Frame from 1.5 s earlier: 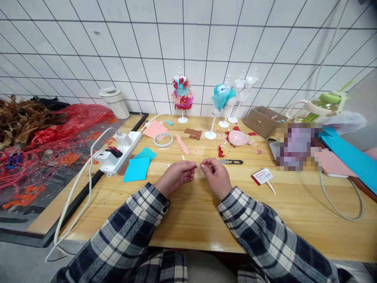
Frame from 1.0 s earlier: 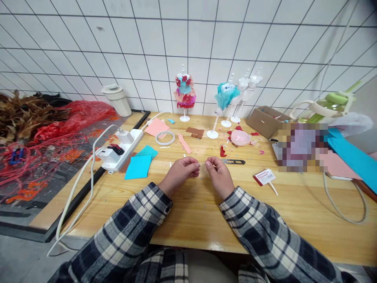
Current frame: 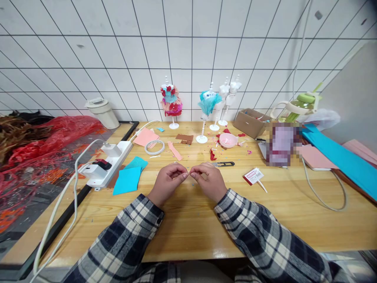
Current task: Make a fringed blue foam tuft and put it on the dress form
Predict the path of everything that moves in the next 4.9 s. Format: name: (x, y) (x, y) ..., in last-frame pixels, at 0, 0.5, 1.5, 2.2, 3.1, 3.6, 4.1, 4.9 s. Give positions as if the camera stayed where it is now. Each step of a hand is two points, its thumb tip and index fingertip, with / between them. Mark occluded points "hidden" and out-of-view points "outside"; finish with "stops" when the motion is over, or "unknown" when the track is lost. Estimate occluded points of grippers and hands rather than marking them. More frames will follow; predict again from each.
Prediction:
large blue foam sheet: (130, 177) (130, 177) (130, 177) (131, 165) (101, 158) (182, 171) (192, 169) (166, 169)
black thread snips: (224, 164) (224, 164) (224, 164) (224, 164) (224, 164) (224, 164) (224, 164) (225, 151)
small white tape strip: (189, 173) (210, 164) stops
left hand: (190, 174)/(187, 176) (179, 165)/(179, 164) (216, 185)/(216, 181) (135, 173)/(134, 169) (111, 158)/(88, 147) (187, 168)/(185, 156) (180, 177)/(185, 169) (167, 159)/(169, 160)
right hand: (191, 173)/(190, 175) (213, 164)/(211, 158) (226, 167)/(218, 165) (212, 177)/(202, 176) (206, 179)/(197, 175) (185, 171)/(187, 168) (205, 159)/(205, 159) (221, 154)/(221, 153)

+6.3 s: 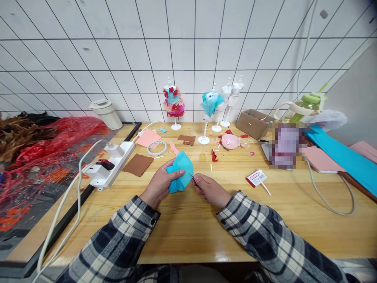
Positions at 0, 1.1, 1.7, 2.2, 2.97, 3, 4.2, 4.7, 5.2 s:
left hand: (185, 172)/(184, 161) (188, 178)/(183, 157) (188, 176)/(182, 156) (191, 178)/(184, 155) (184, 170)/(187, 167) (184, 169)/(188, 167) (192, 178)/(191, 171) (188, 172)/(187, 165) (191, 176)/(190, 168)

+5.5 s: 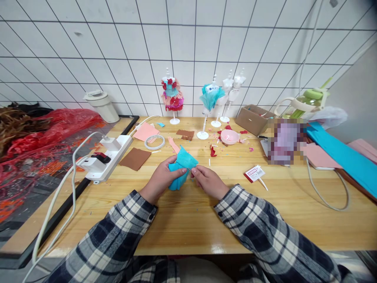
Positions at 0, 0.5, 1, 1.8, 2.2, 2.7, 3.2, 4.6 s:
large blue foam sheet: (181, 168) (184, 170) (185, 171) (185, 173) (185, 176) (183, 179) (184, 182) (132, 149)
left hand: (187, 170)/(187, 161) (189, 171)/(188, 157) (190, 172)/(186, 153) (191, 173)/(187, 155) (188, 169)/(185, 157) (188, 169)/(185, 156) (189, 172)/(187, 157) (124, 145)/(121, 138)
right hand: (192, 169)/(192, 178) (191, 170)/(195, 179) (191, 170)/(197, 179) (191, 170)/(195, 178) (191, 169)/(195, 178) (191, 170)/(195, 178) (191, 170)/(193, 177) (193, 184)/(189, 177)

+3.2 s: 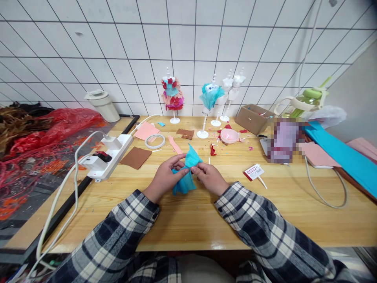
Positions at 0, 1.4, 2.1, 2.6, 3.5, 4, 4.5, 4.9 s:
large blue foam sheet: (184, 180) (132, 148) (133, 153) stops
small blue foam piece: hidden (194, 162) (189, 167) (187, 170) (189, 167) (189, 172) (189, 173) (191, 170)
black thread snips: hidden (193, 180) (203, 164) (221, 171) stops
left hand: (189, 171)/(187, 156) (125, 144)/(122, 137) (182, 182)/(185, 182) (178, 176)/(182, 177) (185, 178)/(187, 179) (184, 176)/(187, 171) (188, 182)/(188, 179) (187, 177)/(187, 179)
right hand: (191, 168)/(193, 175) (193, 182)/(189, 176) (202, 167)/(203, 164) (191, 180)/(187, 172) (193, 176)/(190, 173) (195, 177)/(190, 171) (196, 175)/(192, 168) (192, 179)/(192, 175)

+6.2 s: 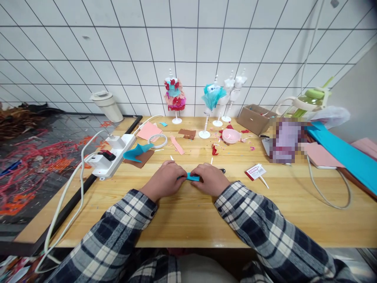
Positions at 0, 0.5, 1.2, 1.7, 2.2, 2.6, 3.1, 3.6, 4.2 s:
small blue foam piece: (193, 178) (188, 179) (187, 162) (181, 168) (184, 166) (174, 157) (175, 158) (175, 159) (177, 161)
black thread snips: (222, 170) (222, 170) (222, 170) (222, 170) (222, 170) (205, 168) (203, 160) (189, 168) (188, 170)
left hand: (184, 178)/(186, 180) (186, 177)/(190, 174) (185, 162)/(189, 174) (183, 166)/(183, 170) (187, 166)/(188, 166) (181, 162)/(181, 163) (180, 162)/(179, 164) (182, 163)/(180, 164) (185, 164)/(183, 165)
right hand: (192, 182)/(192, 177) (195, 177)/(193, 176) (198, 167)/(199, 168) (201, 169)/(195, 166) (191, 169)/(195, 166) (205, 161)/(206, 162) (206, 168)/(204, 166) (190, 171)/(189, 177) (188, 172)/(189, 178)

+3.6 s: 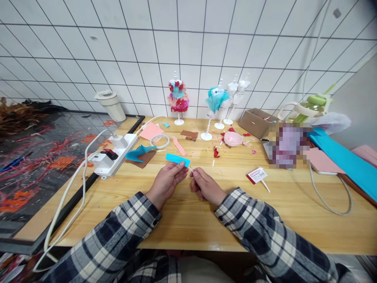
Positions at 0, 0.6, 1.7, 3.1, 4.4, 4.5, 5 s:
small blue foam piece: (178, 160) (180, 162) (182, 164) (27, 158) (189, 152) (190, 154) (191, 155)
black thread snips: (192, 171) (191, 172) (192, 176) hidden (199, 166) stops
left hand: (184, 164)/(182, 165) (187, 166)/(186, 167) (187, 169)/(186, 170) (77, 168)/(78, 165) (196, 157)/(193, 157) (197, 158)/(195, 158) (198, 160)/(196, 160)
right hand: (192, 173)/(191, 179) (190, 174)/(191, 180) (192, 174)/(193, 184) (167, 227)/(164, 227) (202, 164)/(198, 174) stops

